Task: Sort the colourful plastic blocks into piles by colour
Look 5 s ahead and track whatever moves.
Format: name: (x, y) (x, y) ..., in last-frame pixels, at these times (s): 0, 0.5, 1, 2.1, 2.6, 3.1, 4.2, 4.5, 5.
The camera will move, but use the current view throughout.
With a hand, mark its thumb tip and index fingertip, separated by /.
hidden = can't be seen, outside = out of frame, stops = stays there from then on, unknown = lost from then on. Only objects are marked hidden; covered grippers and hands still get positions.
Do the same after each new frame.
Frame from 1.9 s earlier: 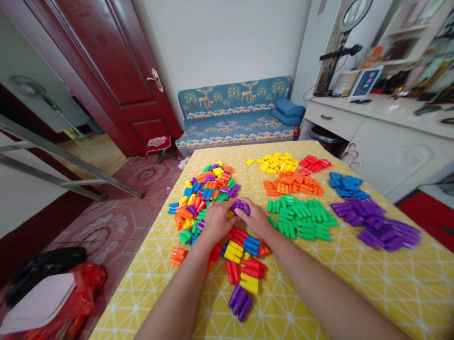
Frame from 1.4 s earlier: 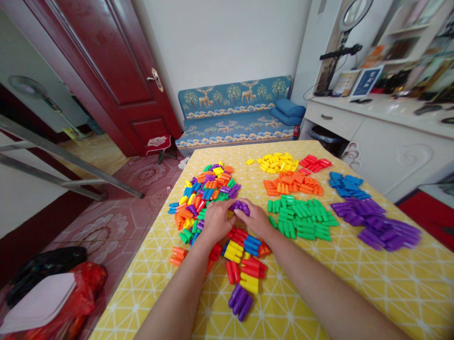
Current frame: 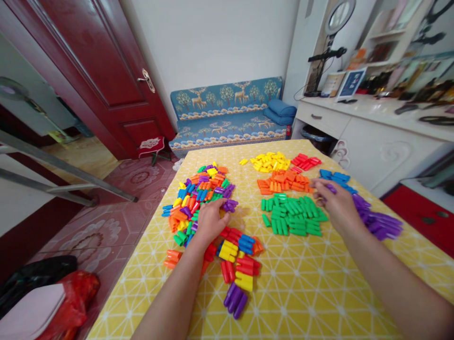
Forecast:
blue plastic block: (246, 245) (246, 245) (246, 245) (246, 245) (236, 238) (235, 213) (271, 193) (321, 167) hidden
blue plastic block: hidden hidden hidden hidden (208, 200) (222, 206) (253, 192) (310, 170) (316, 175)
left hand: (228, 213)/(228, 201) (228, 213)/(229, 202) (229, 212)/(229, 201) (203, 196)/(202, 188) (207, 204)/(210, 195) (221, 202)/(222, 210) (234, 218)/(232, 207) (233, 217)/(233, 213) (232, 216)/(233, 214)

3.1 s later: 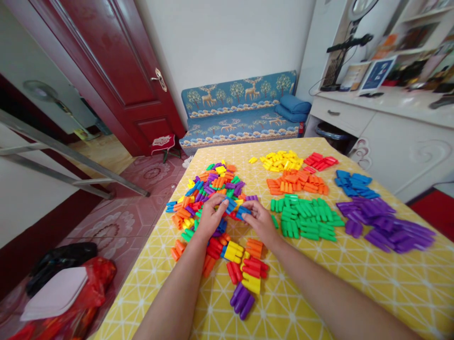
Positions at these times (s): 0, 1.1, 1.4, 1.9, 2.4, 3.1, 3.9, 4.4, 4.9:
blue plastic block: (243, 212) (282, 193) (338, 168) hidden hidden hidden hidden hidden hidden
blue plastic block: (231, 205) (263, 192) (325, 170) (331, 175) (327, 179) (326, 175) hidden hidden hidden
left hand: (229, 201)/(230, 209) (242, 217)/(241, 206) (241, 216)/(241, 212) (240, 216)/(241, 213) (239, 214)/(242, 213) (239, 214)/(241, 212) (230, 203)/(233, 207) (185, 188)/(189, 186) (194, 196)/(190, 195)
right hand: (242, 215)/(242, 208) (271, 189)/(271, 188) (328, 165)/(331, 166) (333, 170)/(336, 171) (326, 172)/(327, 174) (324, 177)/(322, 171) (285, 184)/(279, 179) (245, 224)/(239, 225) (246, 219)/(244, 204)

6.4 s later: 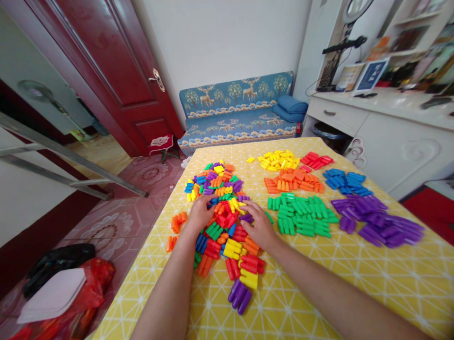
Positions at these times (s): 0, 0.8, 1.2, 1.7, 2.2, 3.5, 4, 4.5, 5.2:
blue plastic block: (212, 203) (210, 200) (237, 206) (247, 211) (321, 170) hidden hidden hidden hidden
yellow plastic block: (232, 248) (232, 248) (232, 248) (232, 248) (232, 248) (232, 248) (232, 248) (231, 236) (245, 206)
yellow plastic block: (236, 205) (236, 205) (238, 206) (242, 206) (245, 207) (242, 207) (235, 200) (232, 198) (241, 208)
left hand: (214, 205)/(219, 196) (208, 204)/(209, 196) (233, 204)/(232, 199) (244, 210)/(246, 207) (241, 210)/(246, 206) (237, 210)/(244, 197) (233, 204)/(235, 195) (230, 201)/(230, 192) (238, 206)/(241, 201)
right hand: (245, 221)/(239, 209) (244, 220)/(239, 210) (242, 219)/(243, 201) (245, 217)/(241, 200) (315, 175)/(324, 165) (246, 213)/(239, 206) (241, 217)/(241, 214) (234, 234)/(231, 235) (244, 210)/(245, 203)

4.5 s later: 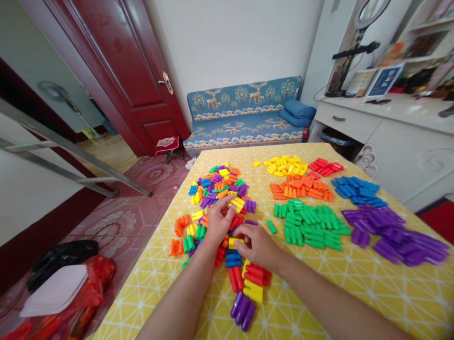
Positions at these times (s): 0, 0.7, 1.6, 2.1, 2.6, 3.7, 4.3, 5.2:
yellow plastic block: (236, 243) (250, 212) (254, 239) (254, 239) (256, 242) (263, 175) (244, 215) (246, 212)
yellow plastic block: (238, 203) (246, 214) (243, 218) (240, 215) (236, 217) (236, 216) hidden hidden
left hand: (236, 206)/(236, 197) (244, 212)/(247, 207) (241, 209)/(244, 207) (238, 207)/(240, 205) (237, 206)/(240, 207) (237, 207)/(240, 208) (240, 208)/(242, 207) (234, 193)/(240, 188)
right hand: (238, 241)/(236, 242) (249, 216)/(250, 209) (248, 217)/(247, 207) (251, 222)/(247, 211) (252, 249)/(246, 239) (260, 179)/(258, 175) (243, 222)/(242, 211) (246, 217)/(244, 211)

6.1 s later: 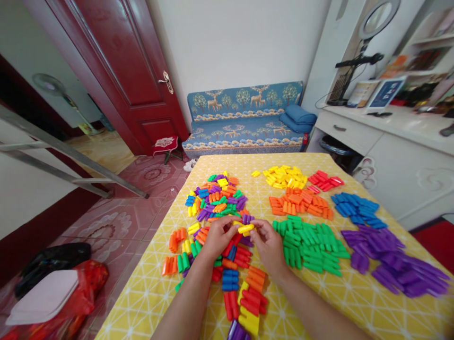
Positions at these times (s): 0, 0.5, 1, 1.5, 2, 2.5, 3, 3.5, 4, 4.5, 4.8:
yellow plastic block: (246, 229) (260, 178) (260, 183) (261, 182) (261, 182) (261, 182) (261, 182) hidden hidden hidden hidden
yellow plastic block: (238, 224) (238, 224) (238, 225) (241, 224) (246, 210) (255, 192) (264, 189) stops
purple plastic block: (248, 219) (248, 219) (248, 219) (248, 219) (248, 219) (248, 219) (247, 218) (265, 239) (359, 225) hidden hidden
right hand: (252, 228)/(250, 223) (264, 179)/(261, 177) (263, 186)/(261, 186) (240, 229)/(239, 223) (249, 210)/(245, 206) (256, 191)/(260, 193) (244, 220)/(242, 214) (263, 240)/(258, 232) (353, 219)/(350, 219) (338, 233)/(339, 233) (326, 223)/(322, 221)

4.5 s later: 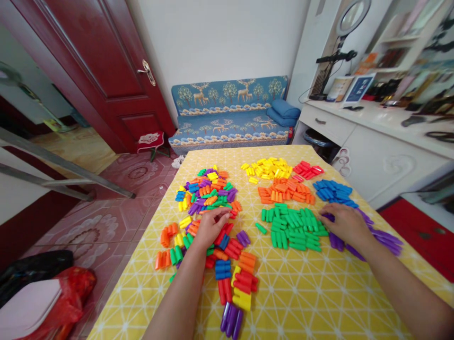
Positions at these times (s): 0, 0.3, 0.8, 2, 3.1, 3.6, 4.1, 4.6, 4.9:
red plastic block: hidden hidden (232, 212) (235, 212) (274, 173) (294, 169) (308, 165) stops
left hand: (230, 214)/(232, 211) (229, 214)/(232, 211) (220, 209)/(224, 207) (226, 213)/(227, 202) (223, 210)/(225, 208) stops
right hand: (318, 215)/(320, 216) (309, 207)/(305, 206) (231, 219)/(229, 206) (237, 214)/(236, 213) (276, 175)/(277, 170) unknown

